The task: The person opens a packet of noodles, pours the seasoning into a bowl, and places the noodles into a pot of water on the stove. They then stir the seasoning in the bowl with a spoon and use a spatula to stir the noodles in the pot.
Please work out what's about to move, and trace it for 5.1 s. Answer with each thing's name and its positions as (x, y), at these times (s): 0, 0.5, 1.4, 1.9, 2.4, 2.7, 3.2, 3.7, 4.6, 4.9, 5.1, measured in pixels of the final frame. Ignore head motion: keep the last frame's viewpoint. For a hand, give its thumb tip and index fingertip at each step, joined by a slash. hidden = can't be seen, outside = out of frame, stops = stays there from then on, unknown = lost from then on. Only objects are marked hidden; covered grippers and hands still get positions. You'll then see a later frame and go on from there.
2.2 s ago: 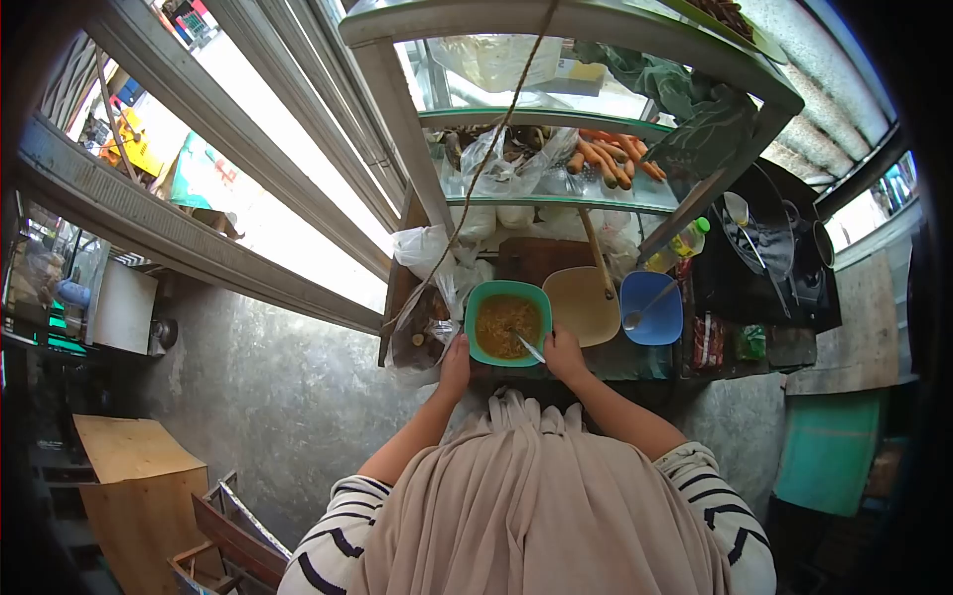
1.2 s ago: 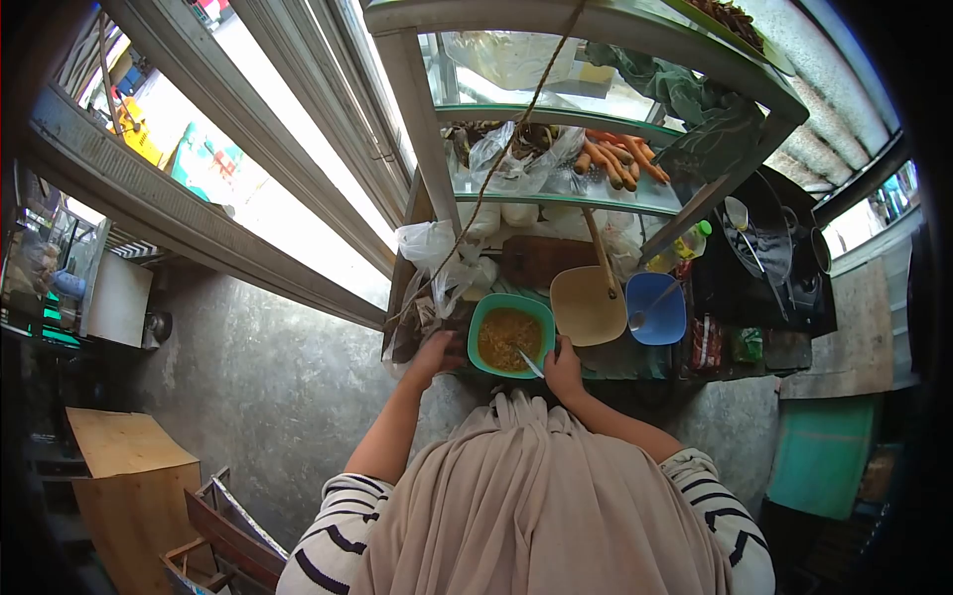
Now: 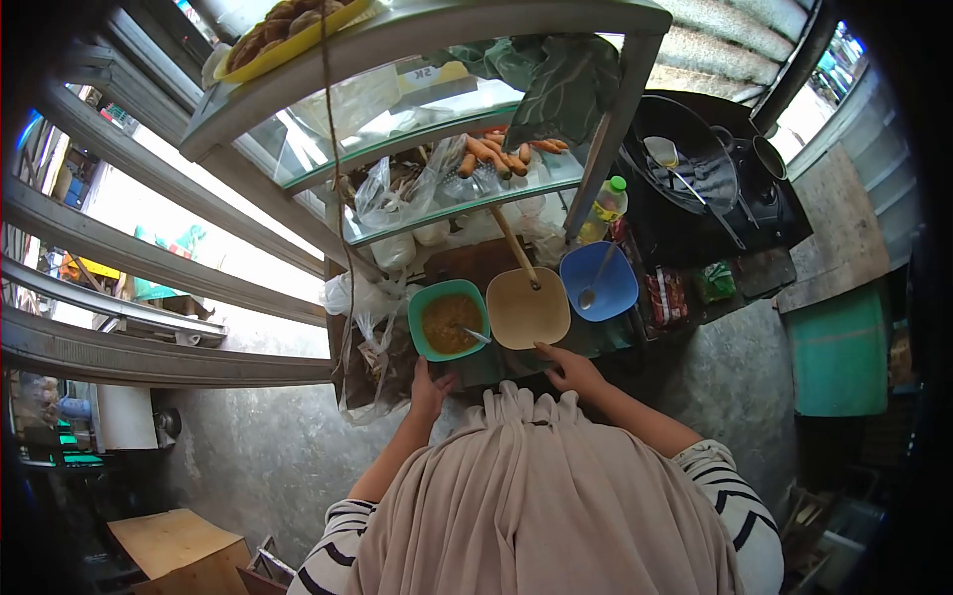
red noodle packet: (666, 297) (666, 297) (668, 298) (657, 299) (671, 301) (661, 344) (585, 388) (607, 362) (646, 288) (659, 309) (670, 310)
left hand: (424, 359)/(424, 359) (551, 341)/(557, 347) (631, 311)/(639, 321) (662, 307)/(664, 315) (671, 321)/(668, 320) (662, 338)/(676, 342) (562, 382)/(600, 378) (592, 371)/(621, 347) (684, 314)/(646, 265) (675, 310)/(658, 282) (688, 313)/(677, 280)
right hand: (551, 372)/(541, 344) (644, 343)/(636, 327) (690, 290)/(687, 283) (669, 293)/(672, 283) (692, 314)/(692, 309) (671, 359)/(668, 352) (604, 411)/(611, 381) (648, 381)/(651, 358) (693, 297)/(687, 277) (717, 298)/(707, 291) (728, 298)/(717, 297)

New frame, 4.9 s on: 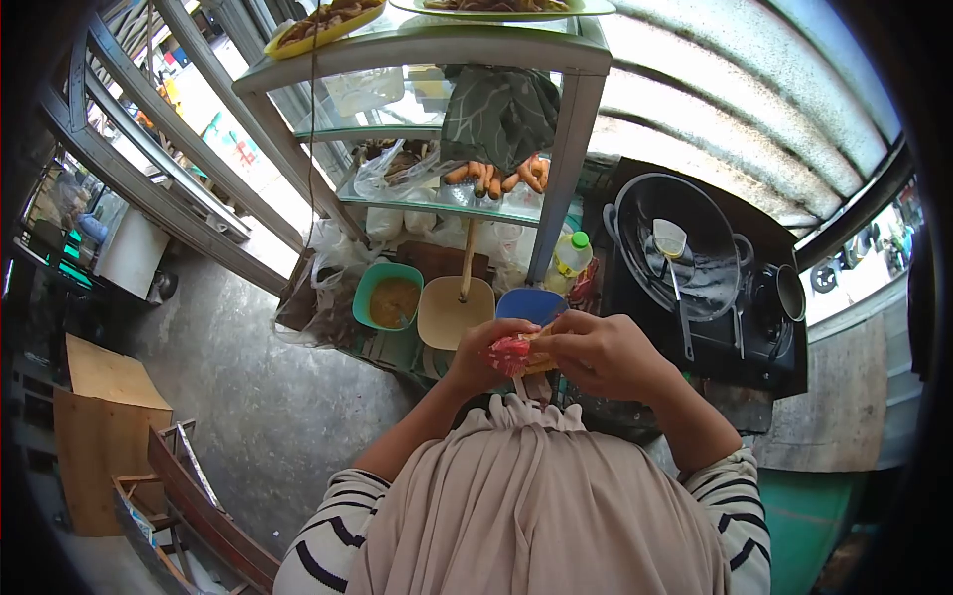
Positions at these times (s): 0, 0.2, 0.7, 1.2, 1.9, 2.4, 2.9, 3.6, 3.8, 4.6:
red noodle packet: (520, 354) (532, 360) (543, 367) (533, 345) (538, 365) (535, 365) (540, 382) (595, 388) (609, 379) (600, 368)
left hand: (536, 363)/(528, 327) (545, 372)/(542, 331) (544, 395)/(552, 363) (544, 378)/(539, 338) (541, 388)/(533, 337) (542, 387)/(533, 339) (548, 406)/(548, 368) (564, 410)/(568, 364) (557, 400)/(558, 371) (535, 388)/(535, 364)
right hand: (561, 363)/(548, 348) (580, 372)/(565, 363) (562, 366)/(558, 365) (577, 330)/(579, 320) (619, 351)/(628, 334) (593, 361)/(592, 356) (577, 384)/(572, 377) (611, 402)/(609, 386) (627, 382)/(625, 370) (628, 362)/(626, 354)

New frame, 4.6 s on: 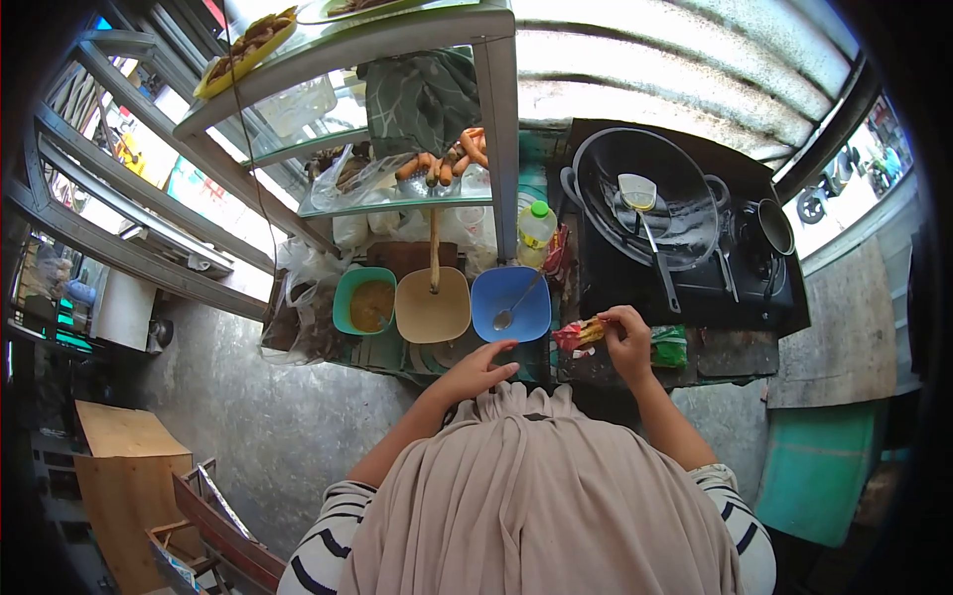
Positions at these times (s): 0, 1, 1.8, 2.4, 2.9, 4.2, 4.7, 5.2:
red noodle packet: (579, 336) (488, 316) (496, 314) (508, 335) (500, 341) (603, 351) (593, 320) (568, 329)
small dark red sauce sachet: hidden hidden hidden hidden hidden (647, 327) (639, 331) (522, 299)
small silver seasoning sachet: hidden hidden hidden hidden hidden (669, 364) (662, 366) (556, 333)
left hand: (516, 367)/(513, 343) (479, 305)/(488, 292) (490, 304)/(500, 284) (508, 358)/(501, 309) (486, 356)/(485, 319) (596, 366)/(593, 350) (592, 335)/(569, 318) (509, 306)/(510, 305)
right hand: (608, 325)/(604, 317) (512, 312)/(505, 306) (514, 317)/(519, 317) (531, 339)/(536, 332) (517, 347)/(503, 335) (660, 330)/(665, 330) (654, 334)/(658, 335) (538, 305)/(543, 310)

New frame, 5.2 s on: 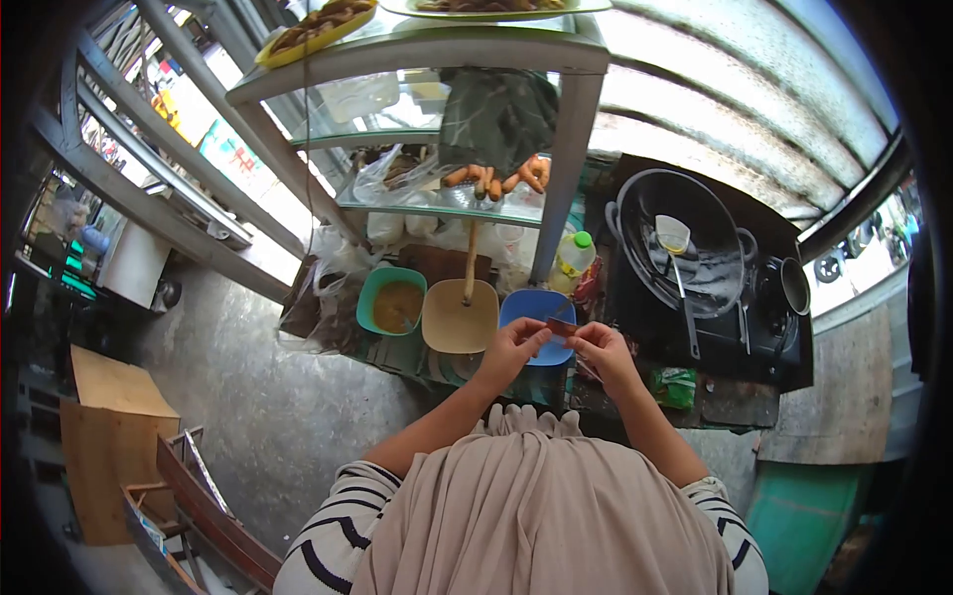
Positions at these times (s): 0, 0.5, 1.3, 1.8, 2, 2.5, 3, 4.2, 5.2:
small dark red sauce sachet: (560, 327) (472, 339) (390, 310) (355, 309) (335, 311) (330, 300) (408, 300) (482, 310) (344, 290)
small silver seasoning sachet: (587, 364) (489, 367) (496, 429) (495, 388) (500, 383) (504, 372) stops
left hand: (547, 332)/(546, 330) (457, 331)/(463, 327) (390, 315)/(400, 312) (349, 305)/(361, 309) (329, 305)/(338, 306) (334, 298)/(338, 300) (406, 296)/(415, 298) (484, 308)/(485, 308) (338, 283)/(346, 287)
right hand: (575, 336)/(578, 340) (471, 351)/(476, 351) (498, 429)/(501, 414) (500, 389)/(506, 381) (502, 388)/(506, 381) (517, 391)/(527, 380) (546, 436)/(552, 427) (612, 381)/(608, 372) (493, 349)/(492, 340)

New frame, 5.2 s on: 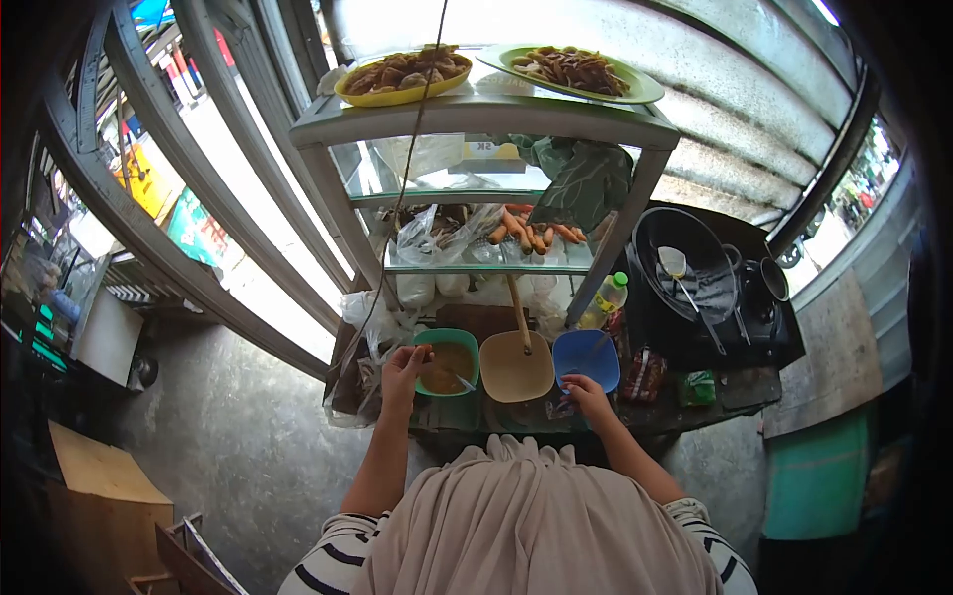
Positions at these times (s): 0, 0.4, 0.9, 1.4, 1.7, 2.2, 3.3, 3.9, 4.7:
small dark red sauce sachet: (426, 354) (470, 330) (545, 346) (615, 370) (610, 383) (614, 365) (623, 315) (630, 338) (636, 330)
left hand: (420, 348)/(425, 351) (471, 335)/(473, 329) (543, 341)/(547, 344) (613, 361)/(611, 361) (605, 370)/(608, 371) (611, 359)/(607, 356) (603, 330)/(601, 324) (622, 325)/(621, 321) (629, 332)/(625, 325)
right hand: (568, 387)/(563, 380) (596, 430)/(593, 423) (642, 448)/(639, 441) (729, 368)/(726, 364) (743, 333)/(747, 323) (744, 307)/(744, 301) (641, 308)/(634, 305) (640, 343)/(635, 336) (644, 331)/(644, 325)

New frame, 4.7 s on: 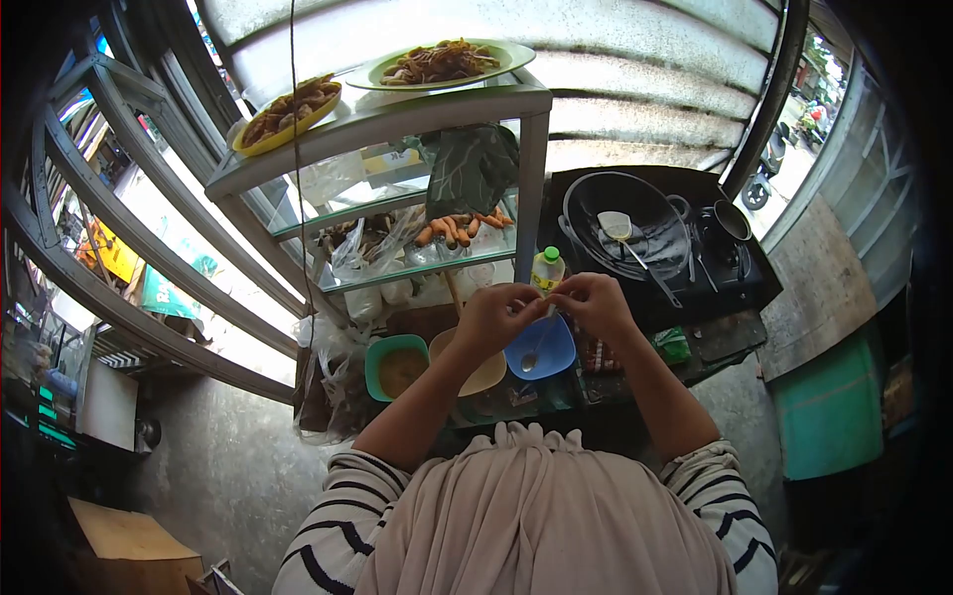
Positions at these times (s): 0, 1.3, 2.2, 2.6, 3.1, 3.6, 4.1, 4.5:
small dark red sauce sachet: (548, 302) (553, 279) (541, 328) (532, 326) (531, 335) (537, 337) (530, 342) (538, 342)
left hand: (538, 305)/(535, 298) (544, 275)/(545, 280) (494, 341)/(492, 343) (486, 371)/(482, 372) (481, 385)/(479, 386) (499, 383)/(495, 386) (535, 362)/(541, 367) (537, 350)/(542, 354)
right hand: (558, 301)/(559, 294) (565, 285)/(568, 280) (550, 321)/(550, 321) (540, 315)/(535, 314) (531, 325)/(532, 320) (530, 325)/(532, 322) (529, 329)/(531, 330) (533, 332)/(538, 331)

